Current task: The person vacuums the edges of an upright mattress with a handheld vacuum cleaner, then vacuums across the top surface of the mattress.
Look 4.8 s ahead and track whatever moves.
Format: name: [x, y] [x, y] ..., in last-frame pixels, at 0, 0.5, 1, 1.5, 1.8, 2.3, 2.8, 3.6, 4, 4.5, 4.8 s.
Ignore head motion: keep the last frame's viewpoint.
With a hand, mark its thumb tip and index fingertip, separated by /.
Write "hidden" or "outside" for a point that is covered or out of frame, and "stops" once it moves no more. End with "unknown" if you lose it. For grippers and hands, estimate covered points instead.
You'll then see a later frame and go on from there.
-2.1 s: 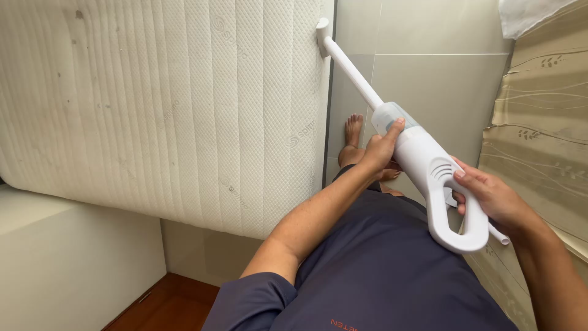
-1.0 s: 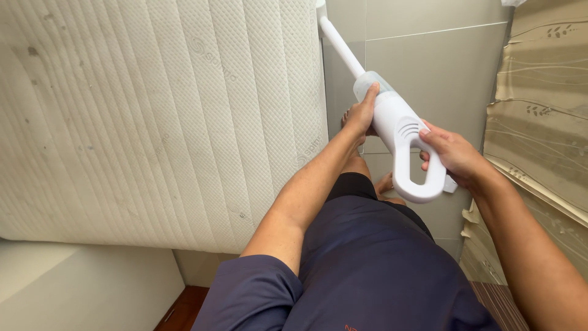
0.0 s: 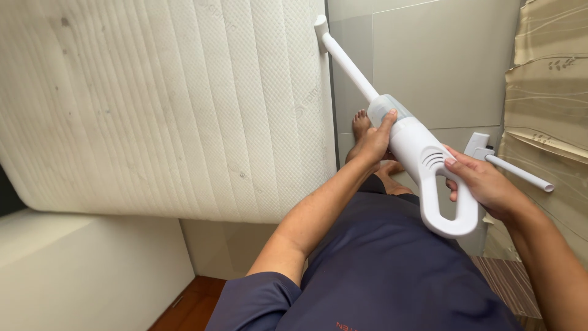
white handheld vacuum cleaner: [405, 134] [379, 87] [393, 126] [435, 235] [429, 233] [388, 184] [381, 190] [400, 315] [380, 277] [367, 242] [370, 266]
left hand: [391, 112]/[393, 135] [367, 69]/[360, 95] [379, 104]/[380, 123] [421, 214]/[425, 221] [418, 213]/[419, 222] [379, 162]/[363, 163] [372, 172]/[357, 171] [390, 297]/[395, 298] [371, 256]/[378, 263] [359, 224]/[359, 226] [361, 250]/[361, 248]
right hand: [445, 159]/[436, 149] [404, 101]/[400, 95] [427, 147]/[418, 136] [483, 269]/[467, 249] [476, 269]/[460, 251] [416, 212]/[410, 199] [407, 221]/[403, 206] outside [405, 318]/[401, 296] [385, 276]/[384, 259] [390, 303]/[389, 283]

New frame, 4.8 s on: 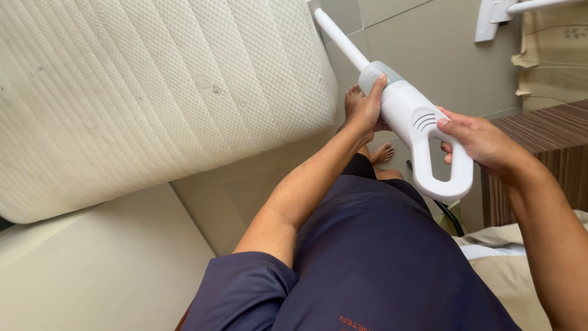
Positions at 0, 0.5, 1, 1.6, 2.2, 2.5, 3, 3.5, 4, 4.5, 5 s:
white handheld vacuum cleaner: [399, 98] [445, 202] [418, 175] [376, 124] [394, 197] [411, 252] [389, 215] [365, 160] [362, 214] [364, 283] [352, 231]
left hand: [381, 77]/[380, 93] [429, 179]/[434, 188] [403, 149]/[411, 166] [363, 101]/[370, 119] [380, 175]/[389, 182] [395, 227]/[406, 226] [378, 191]/[389, 199] [354, 137]/[366, 153] [352, 190]/[362, 197] [359, 264]/[363, 264] [351, 207]/[352, 219]
right hand: [439, 124]/[430, 112] [497, 245]/[483, 220] [460, 211]/[447, 189] [403, 147]/[400, 134] [424, 239]/[425, 217] [442, 301]/[440, 272] [416, 256]/[417, 234] [387, 191]/[388, 175] [379, 255]/[385, 235] [381, 327]/[385, 302] [365, 273]/[368, 253]

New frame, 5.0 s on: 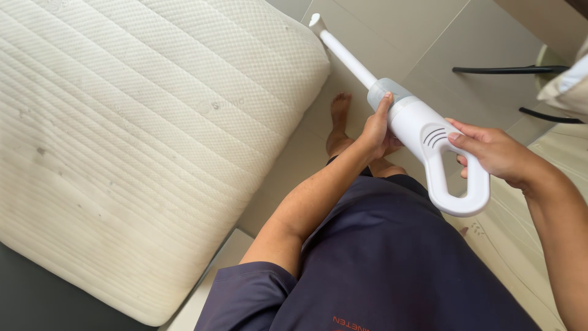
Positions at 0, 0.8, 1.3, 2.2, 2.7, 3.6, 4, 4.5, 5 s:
white handheld vacuum cleaner: [408, 115] [385, 133] [408, 222] [360, 175] [363, 225] [327, 243] [318, 231] [310, 283] [303, 285]
left hand: [389, 93]/[406, 114] [369, 111]/[384, 127] [396, 198]/[402, 204] [356, 150]/[354, 167] [358, 205]/[357, 212] [327, 224]/[321, 224] [319, 210]/[312, 212] [308, 273]/[303, 263] [302, 274]/[297, 265]
right hand: [449, 136]/[443, 123] [417, 160]/[418, 147] [441, 266]/[441, 239] [378, 206]/[378, 193] [381, 263]/[382, 244] [340, 277]/[335, 263] [327, 264]/[322, 253] [324, 316]/[318, 307] [317, 317]/[309, 309]

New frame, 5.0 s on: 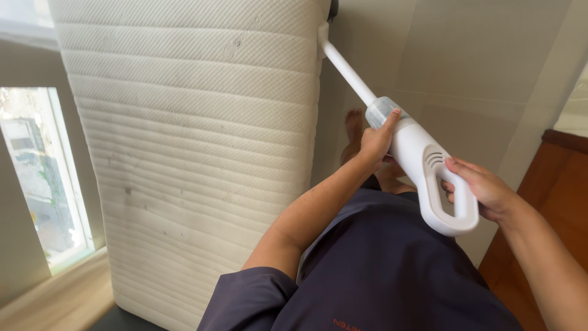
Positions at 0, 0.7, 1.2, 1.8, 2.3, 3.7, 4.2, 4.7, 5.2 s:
white handheld vacuum cleaner: [408, 137] [372, 99] [401, 176] [382, 183] [357, 146] [364, 200] [357, 190] [409, 269] [381, 247]
left hand: [398, 111]/[390, 133] [364, 75]/[361, 102] [392, 151]/[387, 166] [375, 161]/[370, 173] [351, 123]/[351, 143] [356, 178]/[354, 191] [351, 168]/[349, 182] [399, 250]/[394, 253] [373, 227]/[368, 231]
right hand: [449, 159]/[433, 167] [399, 112]/[388, 125] [441, 201]/[429, 203] [416, 206]/[406, 209] [381, 165]/[372, 170] [391, 222]/[382, 226] [383, 211]/[374, 216] [453, 297]/[443, 303] [414, 268]/[407, 275]

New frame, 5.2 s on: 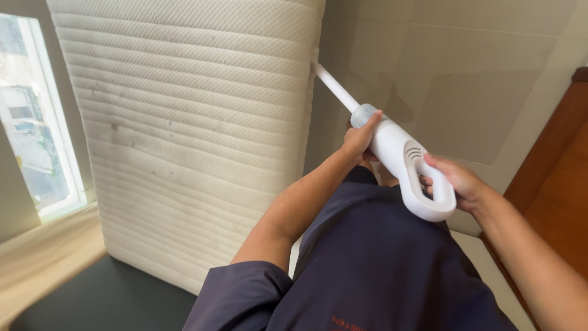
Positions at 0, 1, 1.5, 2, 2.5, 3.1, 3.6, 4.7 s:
white handheld vacuum cleaner: [388, 139] [401, 162] [410, 188] [367, 153] [384, 173] [409, 221] [384, 190] [431, 144]
left hand: [380, 112]/[373, 132] [389, 136]/[387, 153] [399, 164]/[393, 178] [359, 129]/[359, 148] [374, 150]/[375, 164] [395, 197]/[387, 205] [371, 171]/[366, 182] [372, 136]/[391, 128]
right hand: [426, 155]/[418, 166] [447, 179]/[433, 188] [457, 205]/[447, 219] [399, 168]/[390, 179] [423, 188]/[414, 200] [454, 237]/[445, 252] [423, 200]/[413, 208] [512, 149]/[463, 147]

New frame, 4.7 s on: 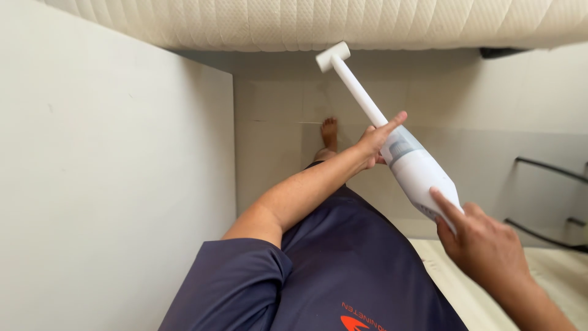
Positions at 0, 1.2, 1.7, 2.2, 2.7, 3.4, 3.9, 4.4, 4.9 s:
white handheld vacuum cleaner: [412, 168] [399, 66] [314, 64] [345, 65] [393, 63] [316, 71] [424, 55] [433, 64] [376, 73]
left hand: [405, 114]/[398, 132] [378, 47]/[357, 59] [288, 60]/[297, 53] [316, 60]/[335, 48] [356, 57]/[376, 44] [298, 65]/[319, 52] [381, 52]/[402, 35] [391, 58]/[414, 41] [351, 67]/[372, 51]
right hand: [441, 224]/[435, 192] [462, 106]/[423, 82] [365, 100]/[326, 75] [401, 99]/[366, 84] [481, 112]/[427, 93] [348, 107]/[325, 92] [520, 97]/[463, 83] [519, 110]/[470, 93] [419, 112]/[391, 97]

